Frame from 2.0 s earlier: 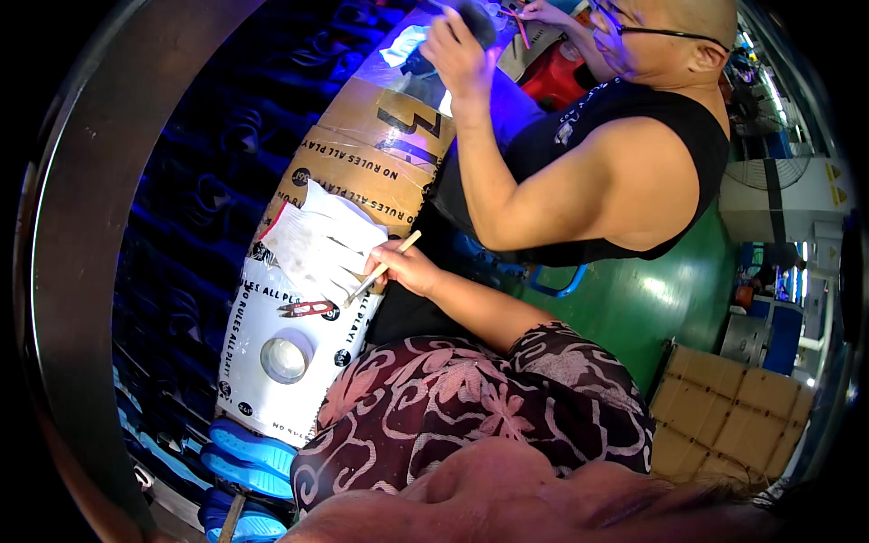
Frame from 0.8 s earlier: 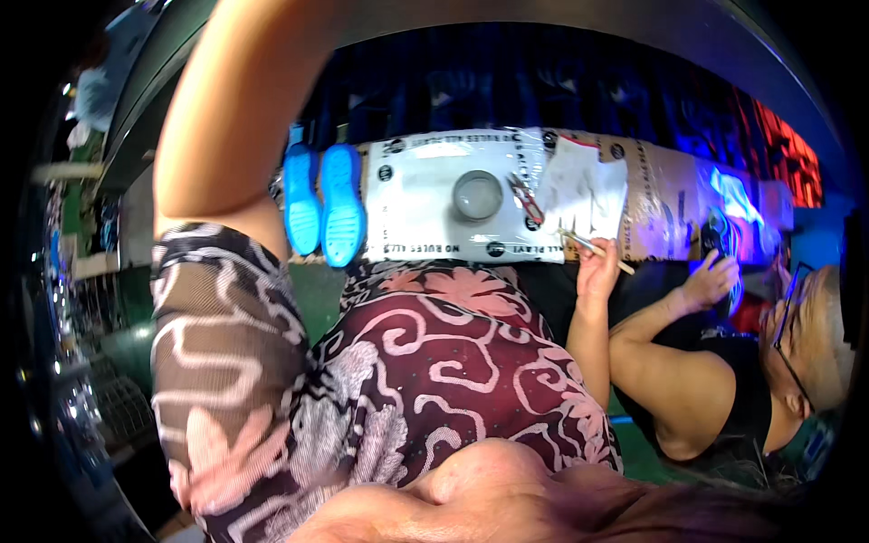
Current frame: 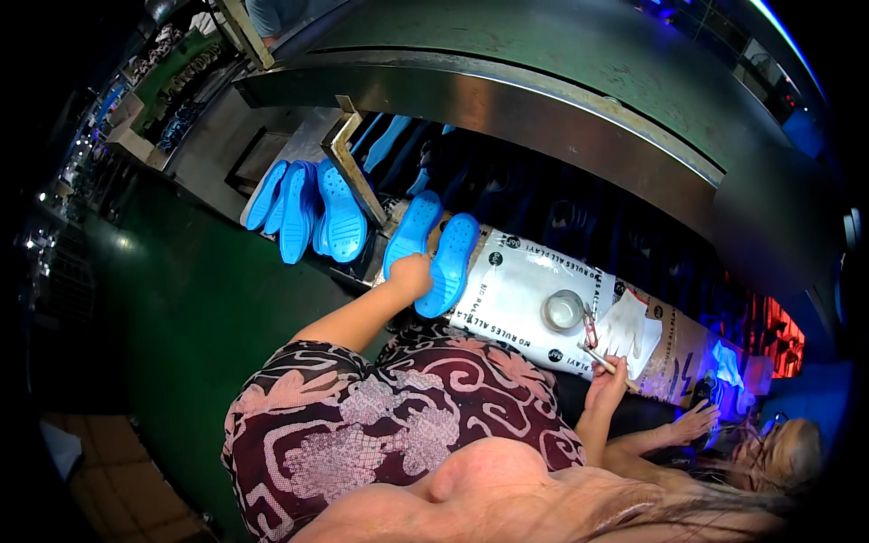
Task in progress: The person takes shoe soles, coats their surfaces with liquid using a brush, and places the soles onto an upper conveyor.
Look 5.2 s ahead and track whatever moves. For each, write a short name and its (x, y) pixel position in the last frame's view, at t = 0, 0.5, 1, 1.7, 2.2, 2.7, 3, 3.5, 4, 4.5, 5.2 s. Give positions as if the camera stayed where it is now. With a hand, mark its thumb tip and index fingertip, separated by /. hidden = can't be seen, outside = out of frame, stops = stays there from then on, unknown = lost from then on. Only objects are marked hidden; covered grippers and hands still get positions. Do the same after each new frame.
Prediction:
wooden-handled brush: (602, 361) (606, 350) (592, 323) (590, 321) (607, 334) (615, 338) (607, 344) (574, 343) (573, 341) (569, 344) (578, 349)
blue shoe sole: (449, 265) (460, 260) (482, 276) (475, 267) (489, 262) (509, 232) (538, 229) (535, 226) (533, 229) (533, 229) (524, 228)
left hand: (426, 276)/(423, 263) (437, 273)/(440, 260) (456, 300)/(450, 303) (463, 298)/(456, 299) (480, 303)/(483, 306) (500, 294)/(501, 284) (519, 295)/(519, 281) stops
right hand: (627, 358)/(611, 361) (622, 349)/(610, 347) (588, 315)/(585, 315) (588, 313)/(586, 317) (627, 333)/(612, 330) (628, 331)/(611, 327) (623, 334)/(602, 332) (575, 328)/(566, 332) (568, 327)/(563, 332) (562, 330)/(559, 335) (573, 328)/(563, 337)

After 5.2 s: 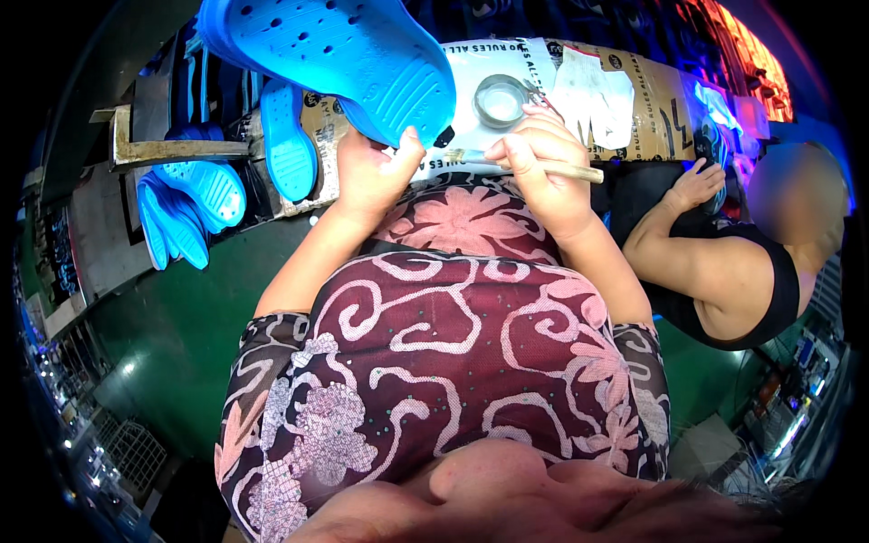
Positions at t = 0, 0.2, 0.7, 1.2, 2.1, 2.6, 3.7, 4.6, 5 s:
wooden-handled brush: (530, 164) (518, 157) (530, 163) (522, 168) (538, 168) (528, 173) (590, 172) (507, 126) (504, 130)
blue shoe sole: (353, 57) (353, 54) (371, 57) (374, 60) (304, 90) (306, 93) hidden hidden hidden
blue shoe sole: (288, 141) (288, 141) (288, 141) (288, 141) (288, 141) (288, 141) hidden (250, 145) (228, 131)
right hand: (506, 140)/(500, 156) (501, 138)/(499, 151) (508, 146)/(508, 153) (497, 155)/(502, 159) (529, 149)/(515, 158) (512, 151)/(505, 163) (590, 148)/(567, 152) (517, 104)/(496, 119) (517, 106)/(496, 118)

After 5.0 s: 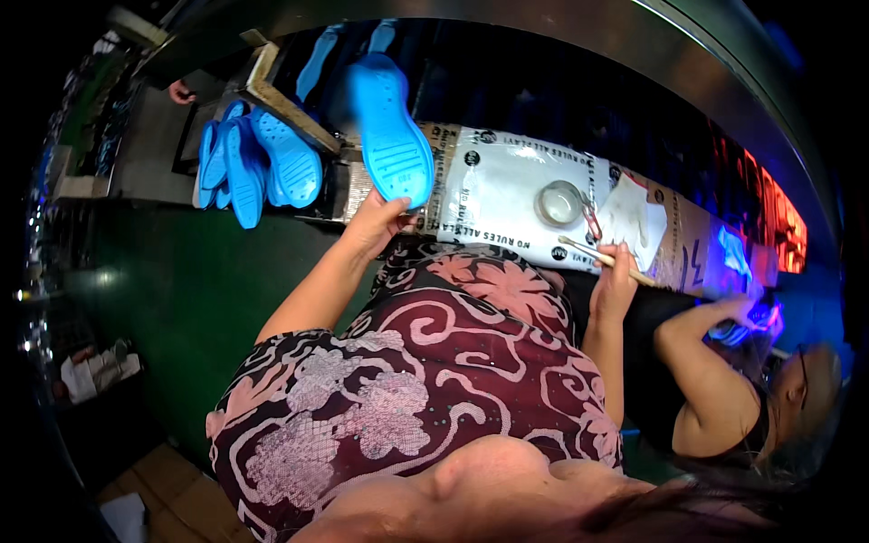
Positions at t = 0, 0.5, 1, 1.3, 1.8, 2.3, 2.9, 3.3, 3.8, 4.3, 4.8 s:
wooden-handled brush: (606, 259) (593, 258) (581, 258) (577, 258) (573, 258) (583, 261) (625, 284) (617, 286) (596, 241) (360, 141) (285, 156)
blue shoe sole: (390, 133) (497, 120) (516, 136) (521, 136) (518, 137) (506, 136) (665, 180) hidden hidden hidden hidden
blue shoe sole: (242, 174) (242, 174) (242, 174) (242, 174) (242, 174) (242, 174) (242, 174) (242, 174) (242, 174) (242, 174) (235, 157)
blue shoe sole: hidden hidden hidden hidden hidden hidden hidden hidden hidden (221, 147) (214, 130)
left hand: (406, 197)/(405, 183) (495, 198)/(491, 175) (508, 214)/(507, 199) (508, 215)/(507, 201) (508, 210)/(510, 197) (505, 207)/(507, 192) (559, 236)/(569, 175) unknown
right hand: (623, 245)/(603, 248) (597, 237)/(580, 243) (577, 243)/(570, 248) (571, 242)/(566, 246) (567, 243)/(561, 247) (579, 240)/(567, 247) (627, 263)/(605, 264) (623, 268)/(602, 267) (613, 229)/(574, 226) (358, 149)/(345, 142) (269, 171)/(280, 139)

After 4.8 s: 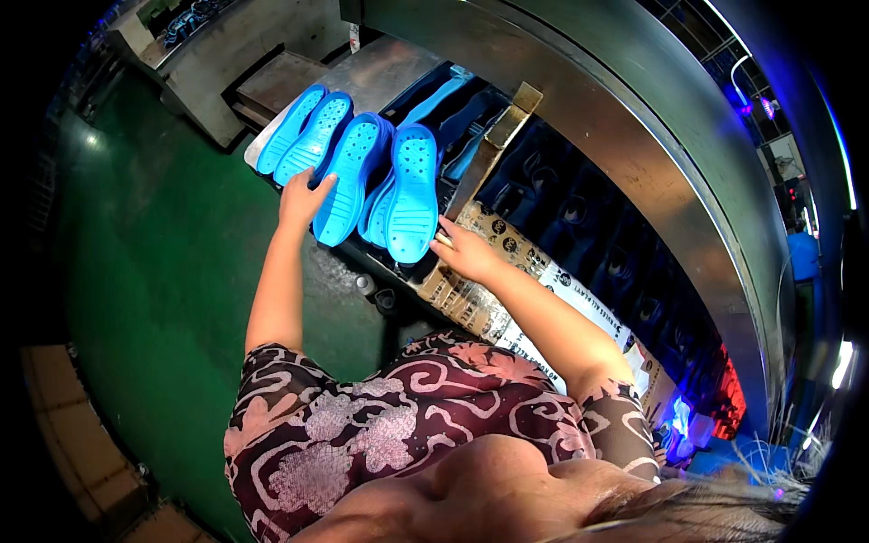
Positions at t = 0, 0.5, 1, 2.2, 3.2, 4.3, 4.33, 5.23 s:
wooden-handled brush: (445, 240) (424, 212) (445, 257) (566, 286) (609, 395) (621, 389) (622, 390) (617, 404)
blue shoe sole: (413, 193) (408, 188) (425, 253) (521, 266) (519, 263) (574, 297) (581, 297) (620, 302)
blue shoe sole: (346, 179) (358, 176) (368, 267) (496, 242) stops
blue shoe sole: (373, 156) (382, 152) (382, 238) (496, 242) stops
left hand: (334, 178)/(308, 172) (355, 161)/(348, 162) (362, 263)/(360, 251) (440, 224)/(424, 203) (489, 253)/(486, 234) (552, 334)/(548, 306) (557, 335)/(554, 307) (583, 340)/(596, 320)
right hand: (431, 246)/(440, 218) (403, 211)/(440, 186) (424, 268)/(439, 237) (560, 293)/(559, 283) (619, 392)/(608, 386) (634, 391)/(621, 380) (635, 392)/(622, 380) (624, 394)/(612, 391)

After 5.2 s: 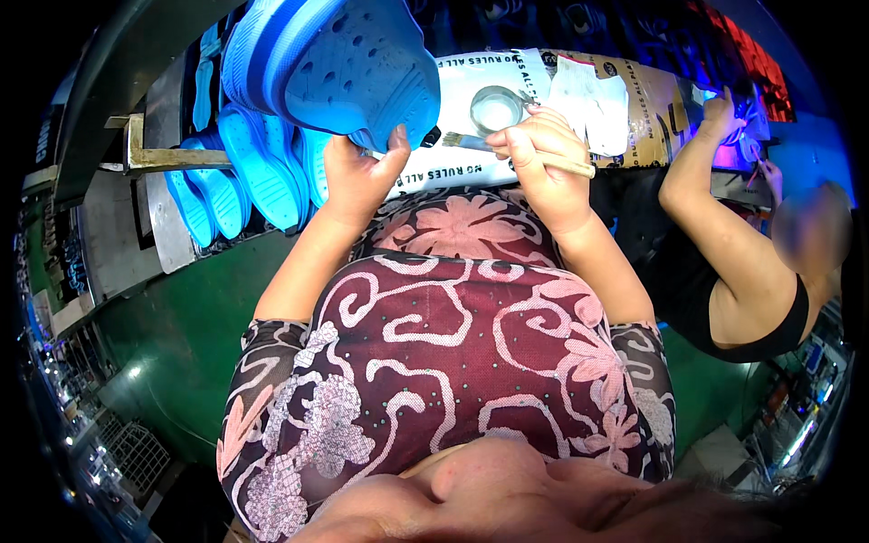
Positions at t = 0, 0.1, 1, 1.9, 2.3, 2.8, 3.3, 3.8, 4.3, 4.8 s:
wooden-handled brush: (520, 153) (509, 154) (513, 159) (564, 155) (566, 156) (583, 154) (585, 165) (547, 150) (527, 138) (525, 138)
blue shoe sole: (353, 71) (355, 68) (365, 88) (355, 92) (381, 118) (451, 94) hidden hidden hidden hidden
blue shoe sole: (262, 168) (262, 168) (262, 168) (262, 168) (262, 168) (262, 168) (262, 168) (262, 168) (262, 168) (249, 153)
left hand: (403, 131)/(381, 105) (403, 133)/(378, 104) (409, 132)/(404, 108) (400, 145)/(376, 118) (396, 147)/(400, 133) (400, 165)/(420, 132) unknown
right hand: (507, 135)/(500, 143) (496, 135)/(491, 144) (490, 140)/(492, 153) (558, 133)/(540, 143) (582, 136)/(556, 144) (580, 134)/(556, 140) (596, 150)/(574, 154) (553, 131)/(532, 139) (539, 115)/(520, 128) (533, 117)/(515, 128)

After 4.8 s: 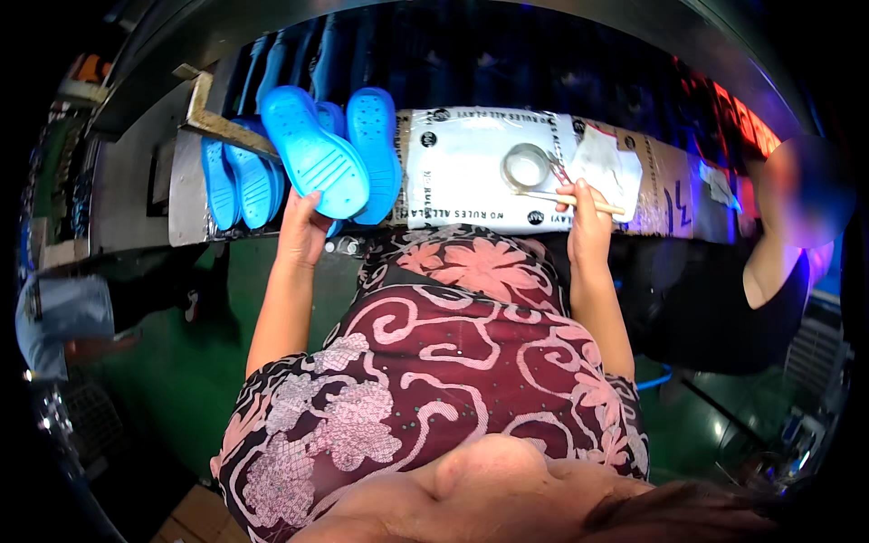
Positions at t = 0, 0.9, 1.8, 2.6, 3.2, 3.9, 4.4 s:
wooden-handled brush: (570, 201) (558, 222) (553, 222) (560, 212) (574, 215) (616, 239) (599, 226)
blue shoe sole: (315, 152) (433, 105) (402, 109) (403, 118) (377, 102) (807, 131) hidden
left hand: (321, 187)/(321, 168) (453, 182)/(428, 140) (448, 190)/(425, 143) (452, 189)/(438, 156) (449, 173)/(449, 135) (795, 99)/(784, 104) (525, 89)/(525, 72)
right hand: (581, 184)/(563, 190) (549, 204)/(545, 214) (546, 204)/(542, 215) (562, 190)/(547, 203) (568, 196)/(561, 207) (622, 225)/(606, 227) (605, 213)/(588, 215)

